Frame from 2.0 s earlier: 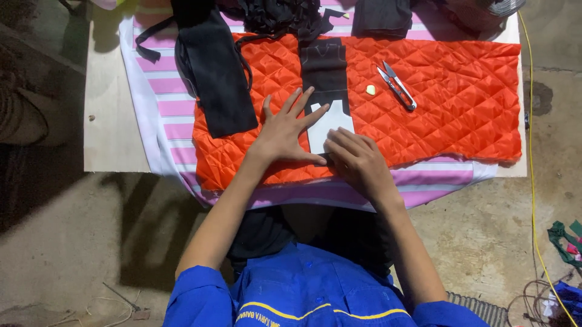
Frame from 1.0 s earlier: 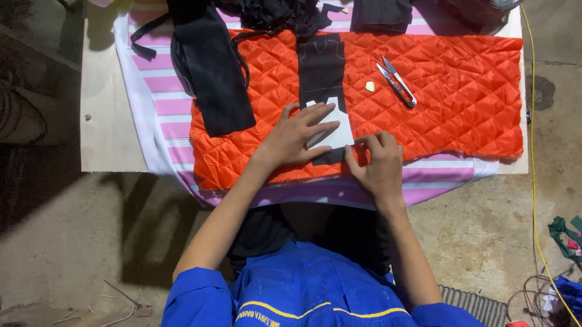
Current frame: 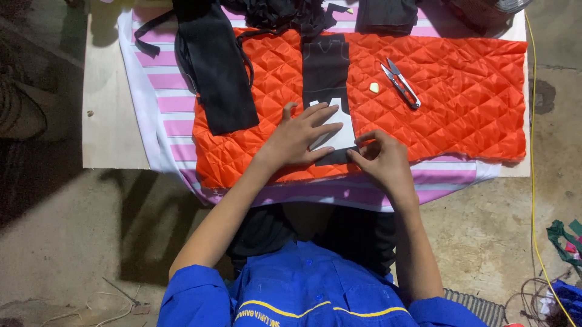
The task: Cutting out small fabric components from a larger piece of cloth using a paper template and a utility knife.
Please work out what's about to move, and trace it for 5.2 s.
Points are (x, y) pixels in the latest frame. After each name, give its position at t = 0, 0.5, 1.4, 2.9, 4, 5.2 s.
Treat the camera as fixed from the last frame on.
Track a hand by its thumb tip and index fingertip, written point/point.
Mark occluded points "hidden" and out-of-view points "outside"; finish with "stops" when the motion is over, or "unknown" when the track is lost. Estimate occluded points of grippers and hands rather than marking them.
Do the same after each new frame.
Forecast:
yellow tailor's chalk: (375, 87) (375, 85) hidden (346, 116) (344, 91) hidden
left hand: (332, 151)/(340, 129) (336, 146)/(344, 112) (328, 142)/(327, 114) (333, 142)/(344, 127) (328, 141)/(344, 123) (328, 140)/(338, 126)
right hand: (347, 154)/(358, 144) (369, 87)/(375, 72) (348, 138)/(339, 135) (354, 115)/(349, 108) (346, 92)/(345, 85) (347, 105)/(345, 106)

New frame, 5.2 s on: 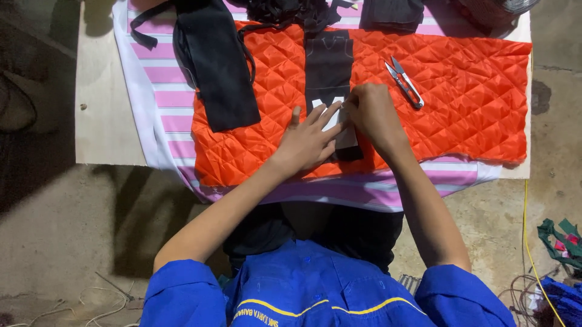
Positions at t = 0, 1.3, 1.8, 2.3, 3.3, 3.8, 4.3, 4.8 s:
left hand: (330, 140)/(341, 126) (332, 141)/(344, 125) (331, 145)/(343, 129) (337, 144)/(338, 135) (335, 144)/(334, 140) (334, 143)/(334, 137) (335, 144)/(331, 138) (324, 146)/(318, 141)
right hand: (351, 105)/(349, 105) (351, 94)/(346, 88) (344, 98)/(338, 90) (340, 93)/(333, 86) (331, 103)/(331, 103) (334, 98)/(342, 97) (332, 105)/(333, 102) (327, 103)/(327, 104)

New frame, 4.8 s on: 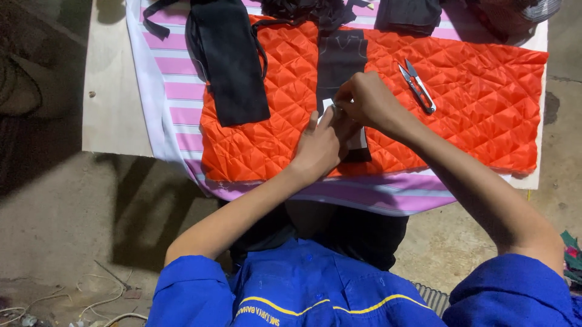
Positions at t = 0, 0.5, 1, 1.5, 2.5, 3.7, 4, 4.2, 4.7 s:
left hand: (335, 147)/(328, 142) (337, 148)/(329, 143) (343, 147)/(336, 141) (346, 141)/(361, 117) (344, 141)/(357, 128) (351, 147)/(361, 126) (347, 142)/(355, 123) (348, 142)/(354, 123) (334, 134)/(342, 128)
right hand: (340, 104)/(340, 105) (335, 97)/(332, 92) (338, 97)/(330, 92) (330, 102)/(321, 96) (324, 112)/(326, 113) (331, 104)/(344, 108) (341, 99)/(329, 98) (343, 95)/(324, 90) (354, 131)/(347, 125)

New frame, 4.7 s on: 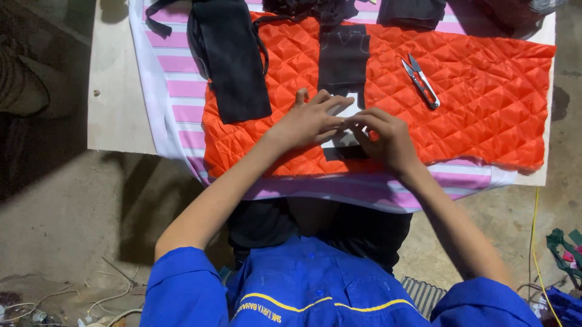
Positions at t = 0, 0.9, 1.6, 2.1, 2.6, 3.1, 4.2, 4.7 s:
white paper vest template: (343, 121) (343, 121) (343, 121) (343, 121) (345, 111) (408, 89) (402, 84) (402, 84)
metal thread snips: (421, 83) (421, 83) (421, 83) (421, 83) (421, 83) (421, 83) hidden (363, 107)
left hand: (334, 131)/(342, 125) (348, 126)/(354, 115) (347, 128)/(354, 120) (349, 149)/(357, 122) (354, 137)/(356, 118) (339, 126)/(321, 120) (341, 116)/(347, 83) (343, 114)/(341, 80)
right hand: (354, 127)/(347, 122) (346, 151)/(341, 149) (382, 148)/(375, 143) (386, 138)/(381, 131) (365, 120)/(373, 109) (424, 95)/(434, 88) (419, 76)/(453, 66) (342, 104)/(341, 112)

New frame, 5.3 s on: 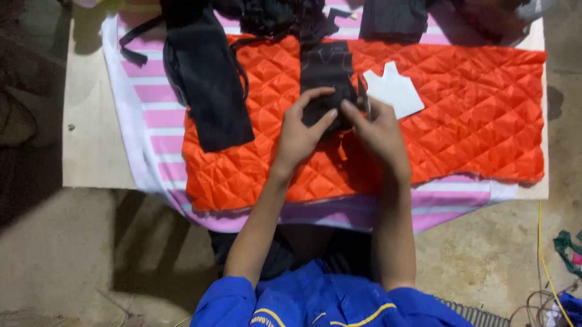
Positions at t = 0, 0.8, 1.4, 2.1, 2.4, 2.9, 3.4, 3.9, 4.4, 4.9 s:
metal thread snips: (365, 98) (360, 105) (359, 109) (364, 115) (363, 111) (347, 130) (340, 127) stops
black fabric strip with chalk outlines: (327, 91) (325, 93) (326, 101) (331, 102) (330, 95) (328, 90) (327, 92) stops
left hand: (338, 115)/(335, 91) (320, 125)/(314, 105) (323, 126)/(319, 108) (328, 130)/(323, 110) (335, 134)/(326, 116) (325, 124)/(311, 102) (334, 133)/(320, 104) stops
right hand: (342, 106)/(346, 115) (340, 116)/(341, 103) (334, 118)/(341, 106) (342, 123)/(345, 113) (342, 120)/(344, 112) (356, 133)/(345, 148) (350, 133)/(337, 137) (348, 135)/(337, 132) (347, 135)/(336, 129) (344, 132)/(335, 126)

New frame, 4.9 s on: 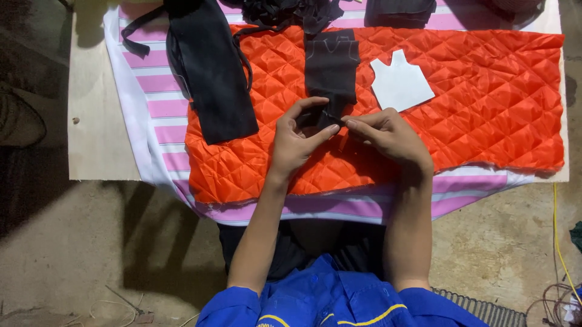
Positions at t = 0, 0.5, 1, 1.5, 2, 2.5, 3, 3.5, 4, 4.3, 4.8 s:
left hand: (341, 130)/(327, 99) (344, 132)/(331, 101) (345, 135)/(334, 102) (334, 120)/(327, 100) (343, 134)/(334, 104) (343, 136)/(336, 104) (345, 140)/(340, 107) (332, 121)/(329, 94) (337, 127)/(327, 98) (343, 133)/(336, 102) (344, 136)/(338, 104)
right hand: (352, 127)/(342, 121) (352, 127)/(341, 122) (352, 128)/(341, 124) (355, 124)/(343, 119) (354, 132)/(342, 130) (354, 134)/(342, 130) (351, 132)/(341, 136) (356, 124)/(345, 129) (355, 128)/(343, 127) stops

